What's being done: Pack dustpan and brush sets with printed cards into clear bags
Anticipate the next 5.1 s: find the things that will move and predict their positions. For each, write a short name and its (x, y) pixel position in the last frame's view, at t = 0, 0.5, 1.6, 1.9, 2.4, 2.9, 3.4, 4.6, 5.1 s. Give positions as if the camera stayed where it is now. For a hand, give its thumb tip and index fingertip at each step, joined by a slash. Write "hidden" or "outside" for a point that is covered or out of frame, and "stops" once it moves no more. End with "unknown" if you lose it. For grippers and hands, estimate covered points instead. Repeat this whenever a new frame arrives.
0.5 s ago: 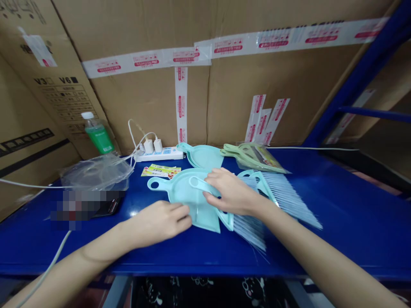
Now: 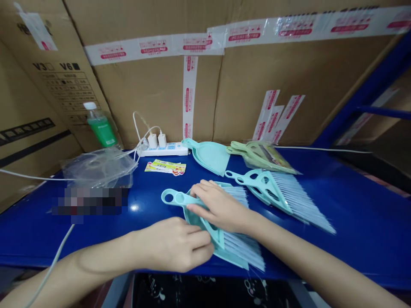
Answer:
light blue hand brush: (222, 227) (216, 225) (221, 230) (222, 231) (221, 231) (220, 231) (207, 226) (203, 223) (203, 223)
light blue dustpan: (213, 233) (210, 232) (215, 237) (216, 238) (215, 238) (215, 238) (205, 235) (201, 232) (201, 232)
left hand: (208, 249)/(200, 250) (182, 191)/(174, 201) (187, 197)/(192, 203) (193, 206)/(187, 221) (193, 207)/(189, 220) (193, 209)/(189, 222) (183, 207)/(176, 216) (175, 178)/(181, 178) (169, 175)/(175, 173)
right hand: (187, 205)/(193, 205) (188, 197)/(183, 192) (198, 222)/(187, 195) (197, 224)/(185, 194) (196, 221)/(186, 200) (196, 220)/(187, 201) (200, 205)/(191, 188) (211, 185)/(201, 188) (211, 185)/(201, 188)

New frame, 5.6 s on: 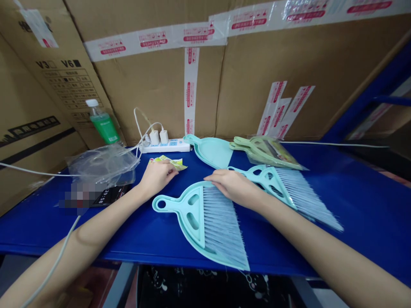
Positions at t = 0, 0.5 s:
yellow-green printed card: (167, 161) (185, 174)
left hand: (175, 171)/(173, 175) (186, 187)/(191, 189)

